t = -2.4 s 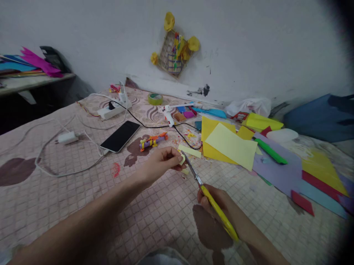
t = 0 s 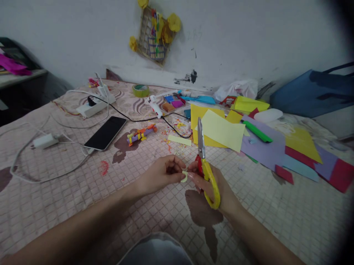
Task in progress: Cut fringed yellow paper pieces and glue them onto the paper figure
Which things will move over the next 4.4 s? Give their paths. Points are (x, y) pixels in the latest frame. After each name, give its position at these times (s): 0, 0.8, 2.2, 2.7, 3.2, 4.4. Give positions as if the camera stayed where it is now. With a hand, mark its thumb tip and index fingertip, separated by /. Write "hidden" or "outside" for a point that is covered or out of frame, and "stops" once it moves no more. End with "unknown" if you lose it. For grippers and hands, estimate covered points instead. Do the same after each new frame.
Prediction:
yellow and red scissors: (205, 163) (208, 162) (190, 179) (191, 179) (191, 178) (193, 175)
small pale yellow paper piece: (185, 177) (187, 172) (169, 145) stops
left hand: (188, 178)/(185, 171) (192, 177)/(185, 179) (169, 145)/(169, 150) stops
right hand: (187, 174)/(189, 173) (190, 170)/(192, 169) (181, 183)/(186, 193) (181, 183)/(188, 192) (181, 182)/(188, 191) (182, 180)/(191, 191)

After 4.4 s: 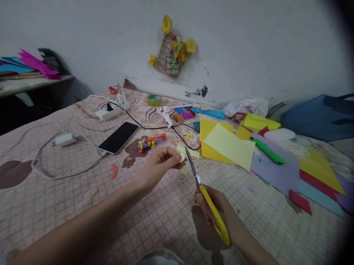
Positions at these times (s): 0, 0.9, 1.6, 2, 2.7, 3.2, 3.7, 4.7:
yellow and red scissors: (202, 190) (212, 181) (218, 177) (210, 185) (202, 192) stops
small pale yellow paper piece: (182, 157) (194, 194) (194, 185) (186, 161) (181, 155) stops
left hand: (183, 157)/(180, 160) (196, 194)/(192, 196) (199, 191)/(192, 191) (187, 163)/(181, 165) (183, 157)/(179, 161) (183, 157)/(179, 160) (182, 156)/(179, 159) (181, 155)/(178, 158)
right hand: (192, 194)/(200, 206) (197, 194)/(196, 191) (198, 188)/(199, 184) (202, 189)/(196, 195) (194, 197)/(196, 205) (194, 196)/(198, 206) (194, 196)/(200, 206) (193, 199)/(200, 207)

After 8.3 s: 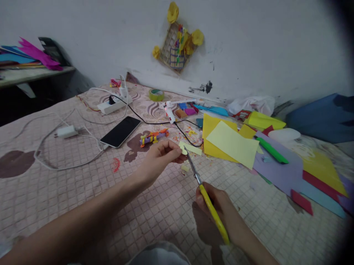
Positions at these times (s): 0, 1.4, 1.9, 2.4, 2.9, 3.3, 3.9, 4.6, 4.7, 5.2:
yellow and red scissors: (203, 191) (204, 190) (204, 189) (203, 189) (205, 186) (217, 174) stops
small pale yellow paper piece: (184, 151) (183, 151) (182, 150) (181, 149) (181, 152) (168, 159) stops
small pale yellow paper piece: (185, 168) (185, 168) (185, 168) (185, 168) (185, 168) (185, 168) (186, 170) (200, 186) stops
left hand: (184, 151)/(181, 153) (183, 150)/(179, 153) (184, 151)/(181, 155) (182, 151)/(179, 154) (183, 151)/(179, 155) (166, 156)/(166, 160) (185, 167)/(186, 171) (200, 188)/(200, 185) (200, 188)/(200, 189) (200, 187)/(197, 189)
right hand: (193, 196)/(201, 205) (196, 195)/(201, 204) (196, 196)/(202, 205) (195, 195)/(201, 205) (197, 191)/(204, 203) (211, 178)/(216, 185) (211, 178)/(216, 182) (202, 182)/(202, 178) stops

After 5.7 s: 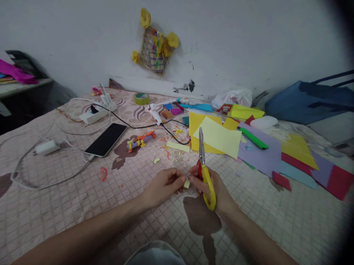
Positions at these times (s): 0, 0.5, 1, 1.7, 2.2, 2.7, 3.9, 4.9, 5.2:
yellow and red scissors: (204, 169) (201, 169) (199, 171) (204, 169) (205, 172) (199, 177) (194, 180) stops
small pale yellow paper piece: (187, 183) (185, 180) (186, 177) (185, 182) (177, 152) (175, 146) (172, 148) stops
left hand: (188, 179)/(186, 185) (188, 178)/(183, 183) (189, 178)/(182, 182) (187, 180)/(184, 184) (179, 151)/(175, 155) (176, 145)/(173, 149) (175, 149)/(174, 153) stops
right hand: (188, 177)/(190, 173) (186, 178)/(187, 175) (184, 183)/(186, 177) (187, 177)/(190, 173) (195, 174)/(194, 173) (190, 182)/(193, 187) (185, 186)/(190, 193) (185, 185)/(192, 194) (184, 186)/(192, 195)

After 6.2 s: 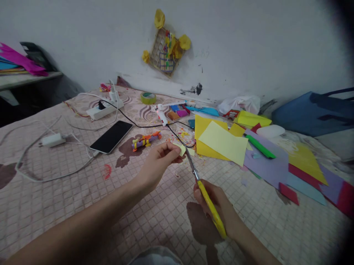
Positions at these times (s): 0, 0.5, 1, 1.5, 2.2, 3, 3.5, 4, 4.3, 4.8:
yellow and red scissors: (201, 186) (209, 178) (217, 172) (219, 172) (216, 172) (214, 174) (201, 185) stops
small pale yellow paper piece: (182, 150) (189, 161) (196, 176) (199, 184) (194, 181) (193, 173) (181, 155) stops
left hand: (182, 150)/(181, 154) (189, 161)/(186, 164) (196, 176)/(193, 179) (199, 183)/(196, 186) (198, 181)/(196, 178) (197, 175)/(191, 177) (186, 156)/(180, 158) stops
right hand: (191, 191)/(200, 203) (200, 180)/(200, 191) (200, 180)/(199, 184) (201, 181)/(203, 186) (202, 177)/(206, 195) (200, 179)/(200, 190) (192, 193)/(192, 199) (191, 192)/(194, 202) (190, 192)/(194, 201) (190, 192)/(196, 200)

